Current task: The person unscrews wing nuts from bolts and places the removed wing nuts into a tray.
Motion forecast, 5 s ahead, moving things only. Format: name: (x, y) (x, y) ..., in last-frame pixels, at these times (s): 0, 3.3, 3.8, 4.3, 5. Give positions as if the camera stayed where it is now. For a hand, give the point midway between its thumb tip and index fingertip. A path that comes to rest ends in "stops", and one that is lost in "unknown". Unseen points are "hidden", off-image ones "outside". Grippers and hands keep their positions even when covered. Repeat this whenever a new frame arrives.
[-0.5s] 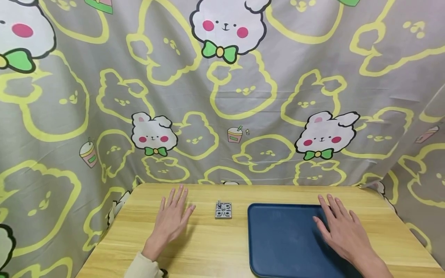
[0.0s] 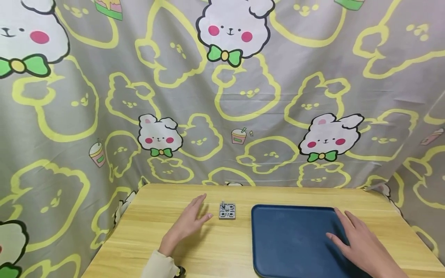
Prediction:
gray square metal plate with bolt: (227, 211) (212, 207) (212, 207) (209, 207) (214, 207)
dark blue tray: (303, 241) hidden hidden hidden (266, 219)
small black wing nut: (223, 206) (210, 198) (212, 202) (212, 201) (218, 208)

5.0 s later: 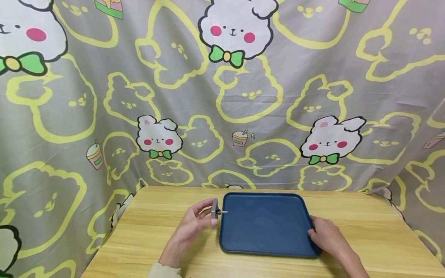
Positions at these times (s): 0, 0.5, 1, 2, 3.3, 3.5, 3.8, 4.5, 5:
gray square metal plate with bolt: (215, 210) (222, 214) (236, 217) (247, 226) (259, 238) (258, 238) (258, 237) (255, 234) (253, 232)
dark blue tray: (268, 223) (259, 220) (254, 220) stops
small black wing nut: (219, 212) (227, 216) (240, 220) (252, 231) (262, 241) (264, 243) (264, 242) (260, 239) (259, 237)
left hand: (216, 212) (225, 215) (238, 220) (249, 229) (262, 239) (261, 237) (261, 238) (257, 234) (255, 234)
right hand: (313, 225) (302, 222) (296, 222) (277, 225) (265, 242) (264, 242) (263, 244) (259, 248) (264, 233)

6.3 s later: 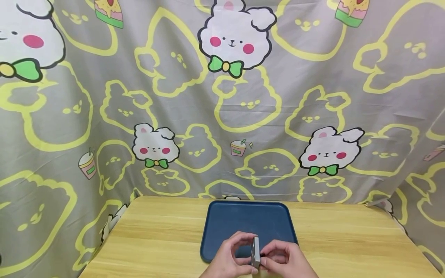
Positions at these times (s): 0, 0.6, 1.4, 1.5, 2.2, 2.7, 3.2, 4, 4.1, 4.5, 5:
right hand: (261, 259) (256, 264) (262, 249) (263, 250) (262, 260) (262, 258) (260, 262) (266, 244) (265, 246) (262, 255) (262, 257)

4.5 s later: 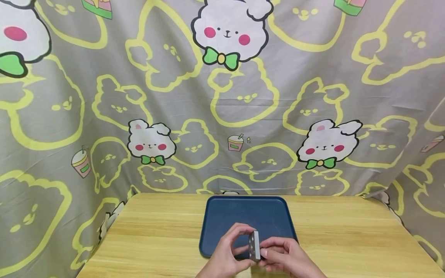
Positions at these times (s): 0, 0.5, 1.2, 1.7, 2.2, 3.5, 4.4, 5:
small black wing nut: (262, 255) (261, 249) (258, 247) (257, 245) (260, 253) (256, 247) (259, 250) (260, 251)
right hand: (260, 250) (260, 252) (257, 259) (259, 246) (259, 247) (256, 258) (260, 243) (259, 250)

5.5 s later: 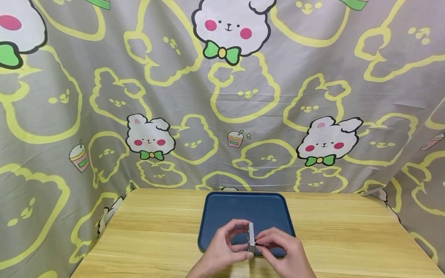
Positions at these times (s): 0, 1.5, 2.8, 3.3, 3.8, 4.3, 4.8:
right hand: (257, 249) (258, 242) (257, 253) (256, 253) (260, 236) (258, 244) (256, 247)

